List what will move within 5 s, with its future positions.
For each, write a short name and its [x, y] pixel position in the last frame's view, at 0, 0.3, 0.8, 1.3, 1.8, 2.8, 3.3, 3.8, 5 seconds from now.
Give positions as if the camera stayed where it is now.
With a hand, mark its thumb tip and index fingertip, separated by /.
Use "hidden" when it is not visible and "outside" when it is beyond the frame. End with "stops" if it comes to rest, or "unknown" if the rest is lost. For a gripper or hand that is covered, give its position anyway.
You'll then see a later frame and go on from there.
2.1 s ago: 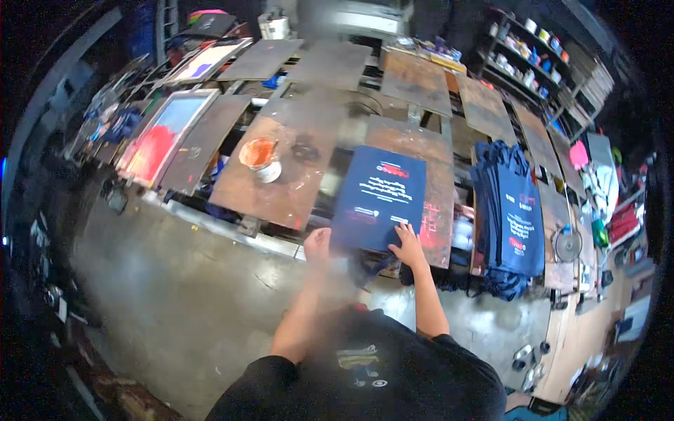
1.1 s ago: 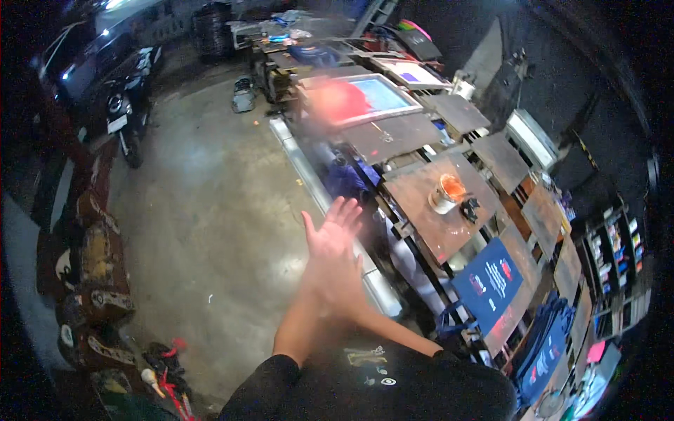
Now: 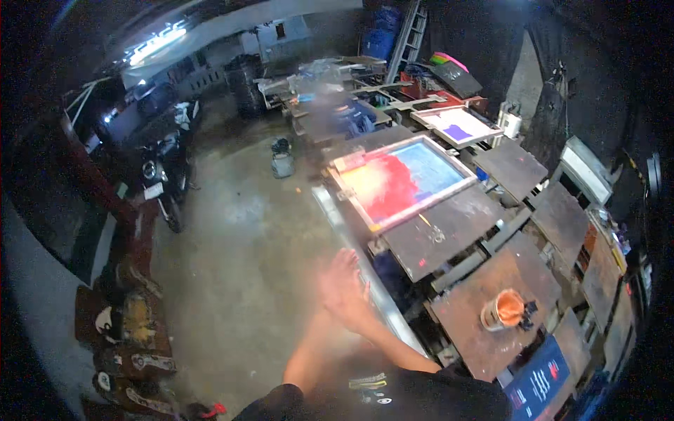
left hand: [320, 259]/[345, 249] [318, 238]/[347, 227] [351, 213]/[377, 216] [327, 185]/[340, 190] [331, 177]/[341, 181] [341, 155]/[348, 157] [337, 158]/[340, 166] [343, 162]/[343, 171] [352, 160]/[354, 172]
right hand: [326, 303]/[340, 271] [325, 272]/[343, 235] [360, 240]/[377, 219] [373, 224]/[400, 226] [382, 222]/[405, 221] [382, 227]/[401, 232] [385, 228]/[397, 235] [388, 228]/[398, 239] [403, 220]/[406, 238]

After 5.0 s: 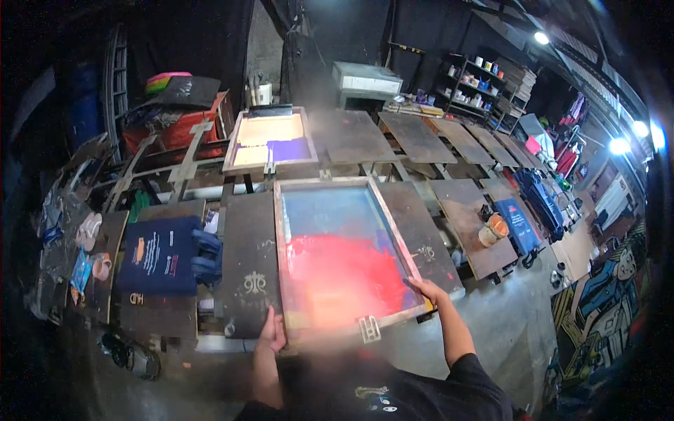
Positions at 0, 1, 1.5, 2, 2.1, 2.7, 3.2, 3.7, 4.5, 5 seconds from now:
screen printing frame with red and blue mesh: [342, 253] [387, 250] [478, 278] [531, 312] [534, 313] [554, 273] [550, 241] [534, 220] [526, 208] [524, 209]
left hand: [270, 306]/[291, 311] [282, 289]/[307, 299] [376, 275]/[391, 294] [467, 293]/[466, 310] [472, 295]/[470, 313] [510, 258]/[509, 273] [509, 236]/[509, 252] [508, 233]/[511, 244] [514, 228]/[512, 235] [509, 235]/[504, 242]
right hand: [409, 279]/[409, 284] [442, 309]/[442, 327] [486, 353]/[481, 358] [524, 375]/[516, 382] [528, 374]/[520, 381] [558, 325]/[549, 334] [564, 285]/[559, 295] [554, 252]/[554, 262] [544, 222]/[545, 231] [542, 222]/[542, 230]

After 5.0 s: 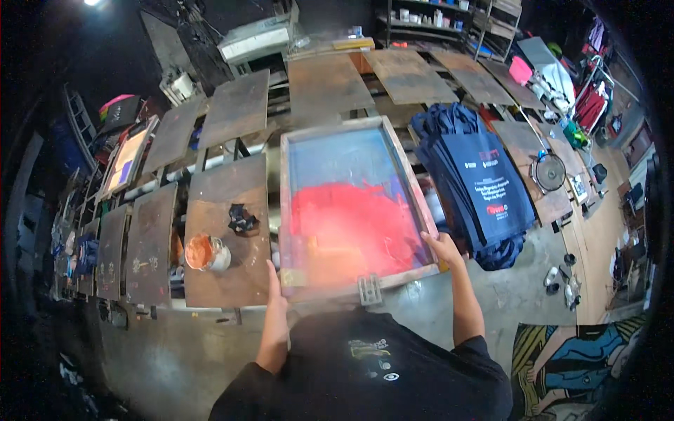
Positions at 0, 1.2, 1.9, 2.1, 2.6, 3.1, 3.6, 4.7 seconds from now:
wooden squeegee: [295, 262] [295, 262] [295, 262] [295, 262] [321, 269] [343, 263] [384, 242] [341, 230]
left hand: [267, 260]/[291, 264] [272, 270]/[295, 271] [277, 270]/[298, 273] [281, 271]/[298, 273] [295, 275]/[298, 274] [286, 291]/[290, 289] [284, 293]/[289, 291] [305, 273]/[294, 266]
right hand: [423, 234]/[432, 248] [427, 244]/[431, 236] [427, 247]/[431, 239] [424, 242]/[432, 236] [310, 275]/[317, 259] [306, 279]/[312, 260] [342, 260]/[356, 259] [337, 238]/[351, 226]

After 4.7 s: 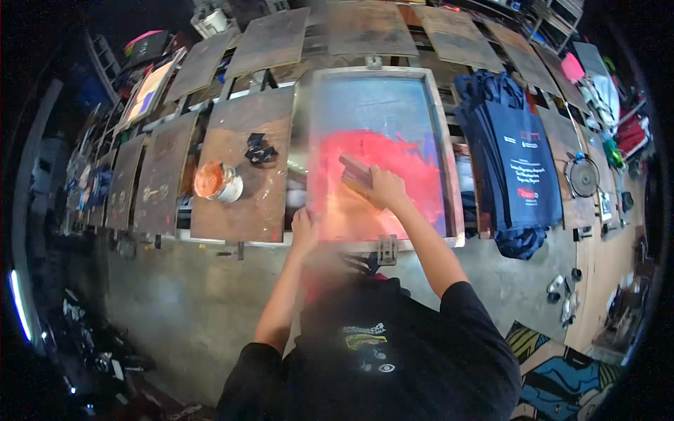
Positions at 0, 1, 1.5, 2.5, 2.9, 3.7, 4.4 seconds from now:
wooden squeegee: [363, 179] [359, 167] [336, 185] [348, 210] [348, 203] [354, 211] [347, 215]
left hand: [318, 217]/[308, 207] [347, 169]/[351, 152] [326, 196]/[318, 181] [336, 216]/[330, 202] [335, 206]/[331, 191] [343, 219]/[337, 203] [337, 222]/[335, 206]
right hand: [358, 184]/[375, 174] [374, 178]/[379, 169] [352, 184]/[347, 173] [365, 210]/[365, 200] [367, 204]/[370, 191] [372, 222]/[375, 205] [369, 220]/[369, 209]

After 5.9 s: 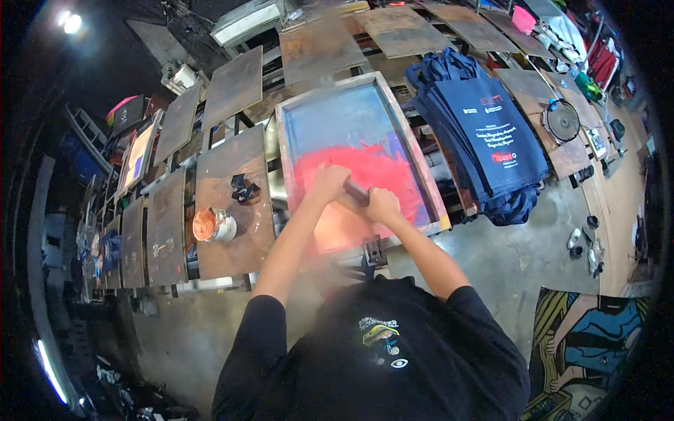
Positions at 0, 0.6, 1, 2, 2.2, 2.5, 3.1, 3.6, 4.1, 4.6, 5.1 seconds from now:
wooden squeegee: [355, 194] [363, 196] [357, 193] [315, 193] [316, 206] [323, 195] [335, 180] [315, 201] [313, 209] [326, 204] [338, 202]
left hand: [341, 188]/[347, 180] [356, 179]/[360, 179] [347, 185]/[355, 177] [310, 194]/[302, 185] [310, 213]/[299, 205] [316, 202]/[306, 195] [325, 182]/[323, 169] [306, 209]/[300, 206] [302, 221]/[297, 220] [316, 211]/[305, 207] [328, 208]/[317, 200]
right hand: [365, 207]/[372, 200] [366, 208]/[375, 207] [351, 206]/[367, 207] [333, 191]/[331, 177] [333, 200]/[325, 191] [341, 198]/[334, 185] [352, 186]/[353, 174] [331, 190]/[324, 183] [328, 206]/[316, 194] [338, 201]/[333, 190] [350, 207]/[350, 190]

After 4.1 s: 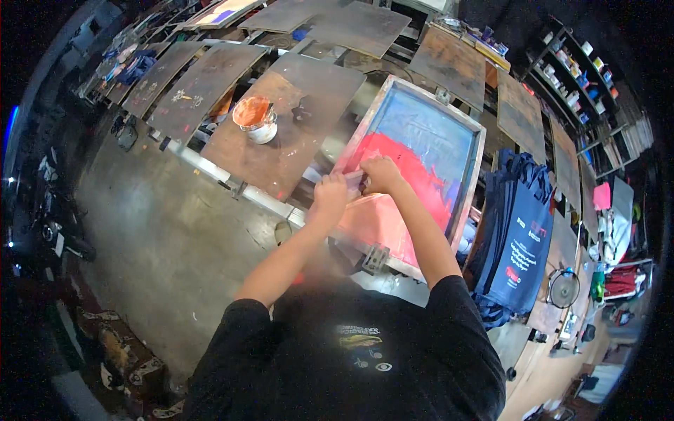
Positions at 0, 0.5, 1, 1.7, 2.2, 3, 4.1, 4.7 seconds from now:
wooden squeegee: [355, 183] [367, 188] [379, 196] [379, 197] [375, 194] [372, 205] [360, 212] [370, 227]
left hand: [339, 185]/[337, 181] [355, 187]/[350, 176] [367, 193]/[364, 180] [368, 189]/[370, 177] [366, 191]/[367, 178] [361, 205]/[366, 187] [355, 214]/[354, 197] [357, 228]/[358, 211]
right hand: [368, 191]/[366, 174] [377, 195]/[381, 183] [384, 209]/[395, 196] [390, 207]/[396, 199] [383, 204]/[393, 196] [376, 217]/[392, 209] [370, 226]/[379, 212] [376, 238]/[389, 229]

